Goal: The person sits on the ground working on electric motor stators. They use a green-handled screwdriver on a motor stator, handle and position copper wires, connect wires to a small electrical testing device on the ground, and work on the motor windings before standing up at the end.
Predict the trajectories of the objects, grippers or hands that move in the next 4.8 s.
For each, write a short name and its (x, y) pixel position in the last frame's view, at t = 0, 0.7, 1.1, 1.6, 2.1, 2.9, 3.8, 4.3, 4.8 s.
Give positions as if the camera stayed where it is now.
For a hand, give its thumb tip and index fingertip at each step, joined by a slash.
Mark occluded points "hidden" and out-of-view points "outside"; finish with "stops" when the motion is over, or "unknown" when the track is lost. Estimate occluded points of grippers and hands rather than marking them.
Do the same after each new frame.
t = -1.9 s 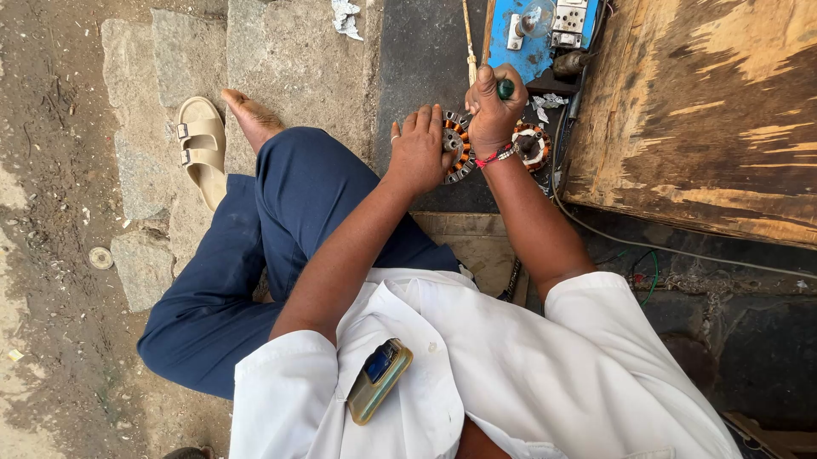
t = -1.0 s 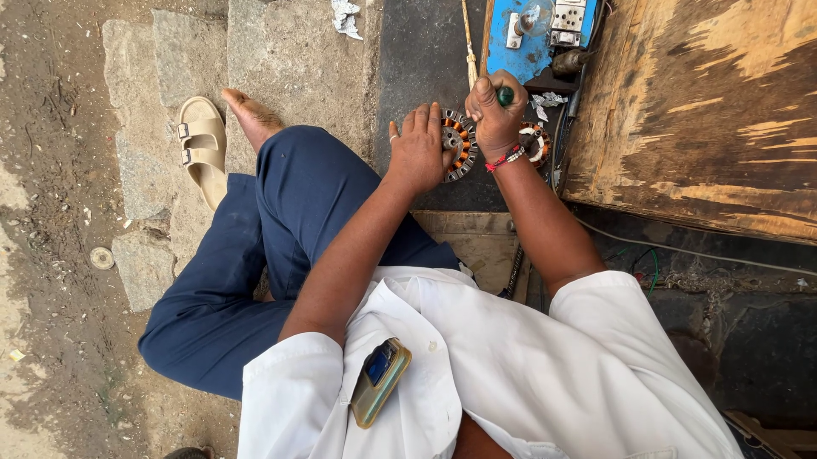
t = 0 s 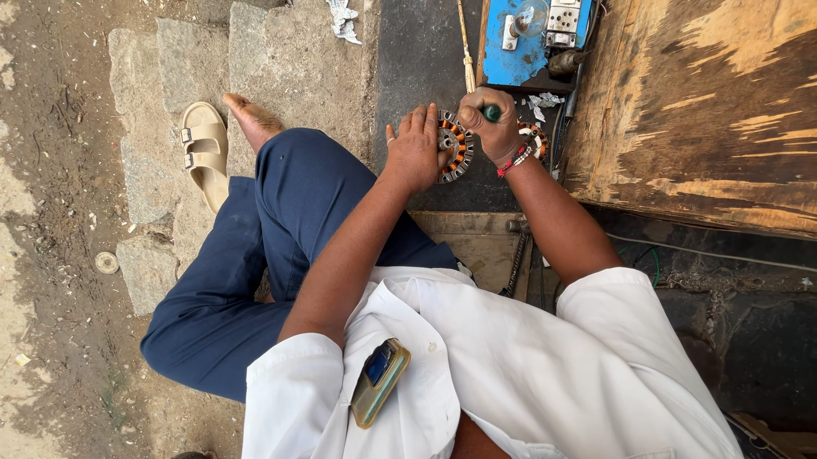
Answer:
green-handled screwdriver: (486, 115) (525, 125) (512, 125) (511, 135) (496, 124) (483, 101) (525, 125) (506, 120) (481, 115)
right hand: (462, 109)/(465, 117) (535, 104)/(526, 123) (502, 109)/(499, 125) (499, 120)/(496, 134) (480, 109)/(480, 122) (462, 85)/(465, 103) (527, 107)/(520, 125) (494, 105)/(493, 121) (460, 105)/(463, 119)

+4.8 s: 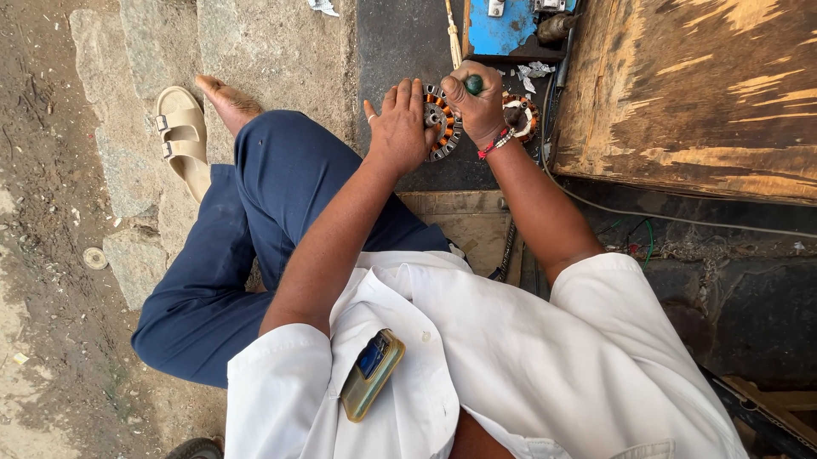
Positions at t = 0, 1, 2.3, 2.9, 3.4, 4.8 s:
green-handled screwdriver: (468, 88) (536, 91) (501, 90) (501, 88) (501, 86) (501, 76)
left hand: (437, 129)/(416, 75) (431, 124)/(399, 64) (409, 124)/(390, 89) stops
right hand: (445, 78)/(450, 93) (539, 68)/(532, 88) (496, 66)/(496, 86) (494, 68)/(492, 85) (493, 63)/(493, 83) (496, 56)/(492, 75)

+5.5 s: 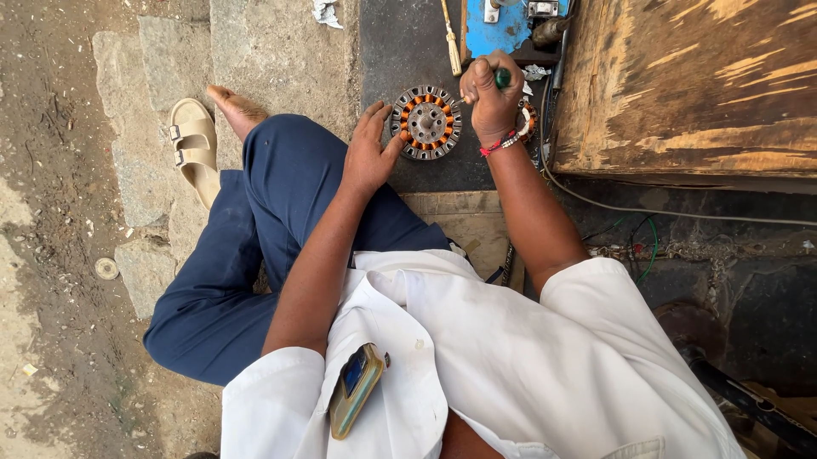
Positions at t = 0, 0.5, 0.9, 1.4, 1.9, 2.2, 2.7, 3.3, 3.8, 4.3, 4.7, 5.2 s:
green-handled screwdriver: (492, 84) (491, 85) (492, 83) (483, 67) (482, 69) (483, 69) (479, 71) (482, 70) (486, 68) (469, 60) (469, 65) (471, 66)
right hand: (485, 63)/(482, 81) (484, 63)/(481, 84) (485, 61)/(485, 81) (472, 44)/(471, 66) (471, 47)/(471, 68) (474, 41)/(475, 67) (470, 43)/(468, 66) (473, 42)/(472, 68) (477, 44)/(476, 66) (455, 39)/(454, 58) (455, 42)/(456, 64) (457, 46)/(455, 63)

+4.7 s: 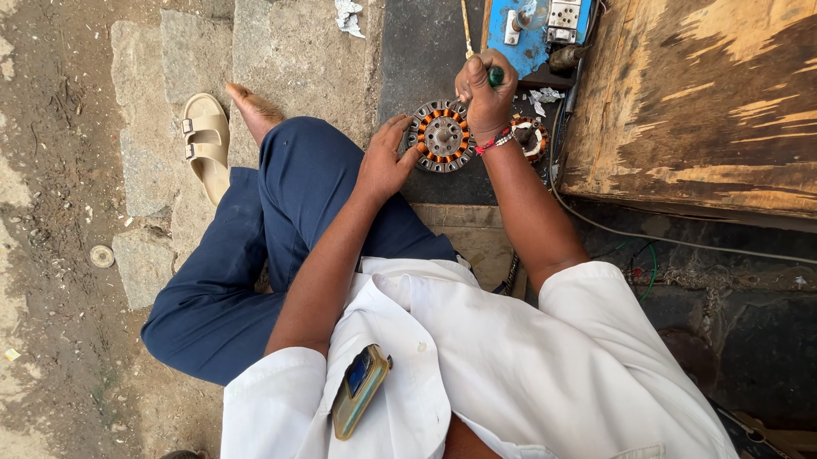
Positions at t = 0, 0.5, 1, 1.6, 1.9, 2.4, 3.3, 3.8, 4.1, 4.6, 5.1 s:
green-handled screwdriver: (486, 83) (488, 84) (468, 73) (478, 72) (488, 78) (486, 163) (479, 164) (500, 167) stops
left hand: (424, 146)/(410, 116) (423, 148)/(411, 118) (424, 146)/(412, 117) (426, 146)/(413, 117) (405, 135)/(405, 105) (421, 145)/(411, 119) (423, 144)/(410, 123) (433, 152)/(412, 138) (433, 152)/(421, 144) stops
right hand: (475, 59)/(473, 80) (476, 63)/(473, 80) (455, 57)/(456, 77) (466, 58)/(466, 75) (485, 57)/(481, 77) (479, 158)/(475, 168) (467, 158)/(464, 165) (497, 159)/(491, 166) stops

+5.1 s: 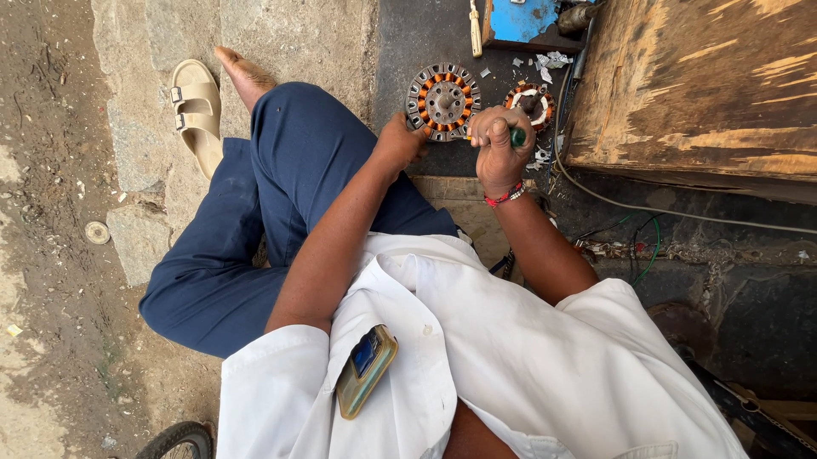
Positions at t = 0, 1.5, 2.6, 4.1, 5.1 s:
green-handled screwdriver: (504, 136) (453, 119) (475, 158) hidden hidden
large copper-wound motor stator: (444, 102) (444, 101) (438, 96) (389, 126) (284, 162)
left hand: (434, 125)/(422, 117) (442, 135)/(427, 126) (443, 107)/(440, 79) (343, 103)/(376, 96) (275, 154)/(288, 121)
right hand: (500, 124)/(493, 134) (430, 108)/(442, 118) (465, 158)/(483, 143) (409, 145)/(414, 117) (385, 150)/(384, 141)

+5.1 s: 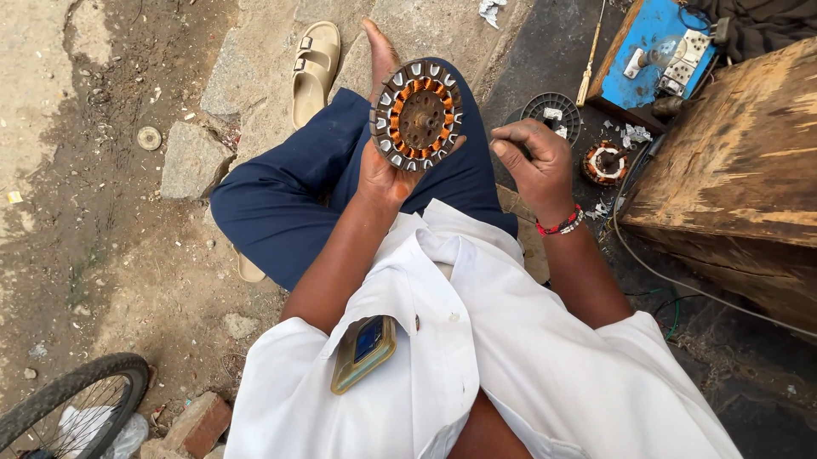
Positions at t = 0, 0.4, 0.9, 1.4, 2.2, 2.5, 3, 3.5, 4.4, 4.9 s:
large copper-wound motor stator: (417, 115) (399, 120) (428, 112) (534, 115) (534, 133) (545, 125) stops
left hand: (394, 114)/(414, 93) (379, 119)/(400, 103) (387, 129)/(417, 93) (512, 104)/(510, 102) (520, 147)/(523, 133) (495, 118)/(491, 81) (299, 86)/(295, 68) (258, 123)/(261, 110) (265, 124)/(268, 111) (256, 123)/(260, 109)
right hand: (495, 144)/(496, 136) (450, 162)/(449, 152) (508, 153)/(510, 144) (544, 207)/(547, 199) (535, 198)/(536, 191) (566, 185)/(555, 184) (648, 166)/(629, 152) (540, 134)/(551, 120) (566, 109)/(560, 108) (539, 133)/(545, 127)

